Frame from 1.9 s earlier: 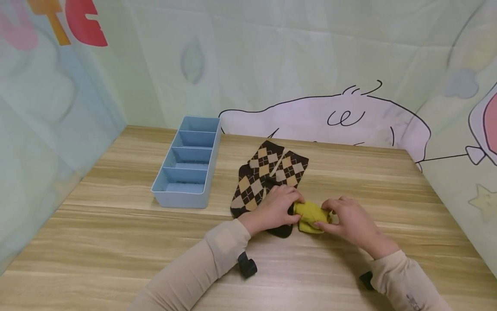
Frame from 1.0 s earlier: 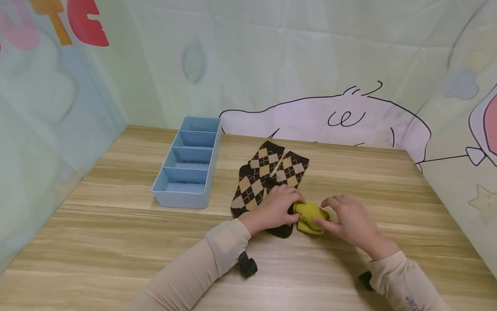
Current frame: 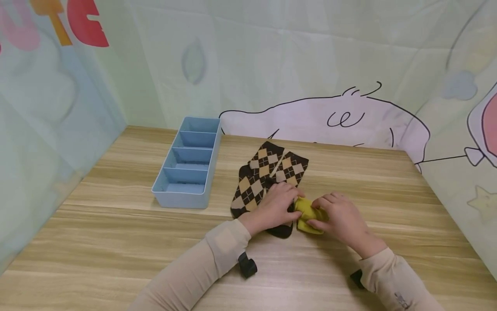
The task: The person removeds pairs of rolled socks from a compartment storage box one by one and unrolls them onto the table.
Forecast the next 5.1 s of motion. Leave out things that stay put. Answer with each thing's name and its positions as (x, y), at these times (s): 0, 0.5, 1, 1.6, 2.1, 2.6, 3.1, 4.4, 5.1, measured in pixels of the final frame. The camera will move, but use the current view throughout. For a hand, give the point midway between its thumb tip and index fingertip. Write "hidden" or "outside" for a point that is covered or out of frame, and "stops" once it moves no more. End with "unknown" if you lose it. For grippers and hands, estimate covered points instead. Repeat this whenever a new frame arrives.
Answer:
yellow sock with bear design: (308, 213) (309, 212) (311, 210) (311, 209) (312, 208) (314, 206) (316, 204) stops
left hand: (293, 204) (291, 206) (290, 216) (291, 223) stops
right hand: (301, 214) (302, 211) (303, 209) (304, 208) (306, 205) (308, 201) (310, 197) (310, 192) (310, 192)

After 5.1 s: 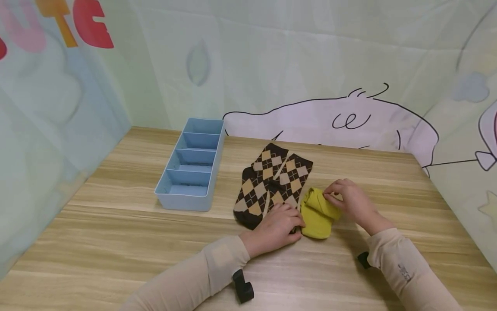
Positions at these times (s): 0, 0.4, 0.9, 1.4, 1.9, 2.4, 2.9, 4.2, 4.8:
yellow sock with bear design: (322, 205) (322, 205) (320, 204) (318, 202) (318, 200) (318, 198) (319, 196) (323, 193) (325, 190)
right hand: (315, 195) (315, 197) (313, 200) (312, 202) (311, 201) (312, 199) (314, 196) (318, 188) (319, 185)

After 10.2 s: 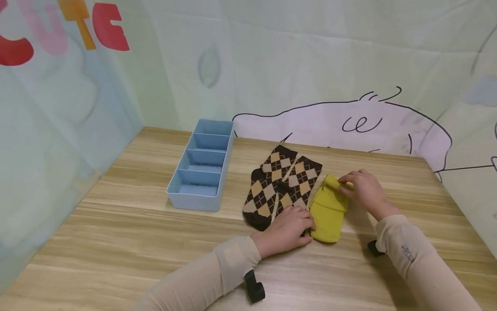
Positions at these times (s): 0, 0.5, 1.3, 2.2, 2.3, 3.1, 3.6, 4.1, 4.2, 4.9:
right hand: (328, 185) (329, 183) (331, 178) (331, 175) (331, 175) (332, 172) (333, 172) (334, 175) (334, 175) (331, 178)

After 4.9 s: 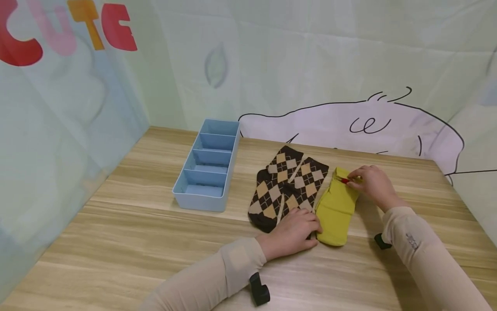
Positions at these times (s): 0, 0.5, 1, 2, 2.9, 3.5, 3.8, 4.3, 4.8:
right hand: (338, 180) (337, 180) (338, 178) (341, 171) (345, 168) (344, 168) (344, 168) (346, 167) (349, 170)

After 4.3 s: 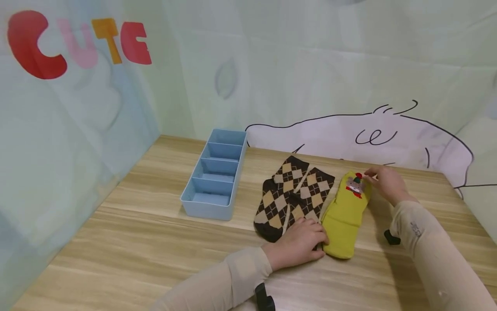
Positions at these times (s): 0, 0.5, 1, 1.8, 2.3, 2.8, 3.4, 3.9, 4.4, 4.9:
yellow sock with bear design: (346, 215) (346, 214) (346, 214) (345, 213) (347, 210) (349, 209) (353, 212) (356, 214) (362, 218) (366, 220)
left hand: (316, 247) (317, 245) (316, 245) (317, 242) (320, 239) (322, 239) (326, 242) (330, 244) (335, 249) (340, 254)
right hand: (352, 177) (355, 180) (357, 182) (356, 183) (357, 179) (359, 178) (361, 178) (364, 179) (369, 181) (371, 183)

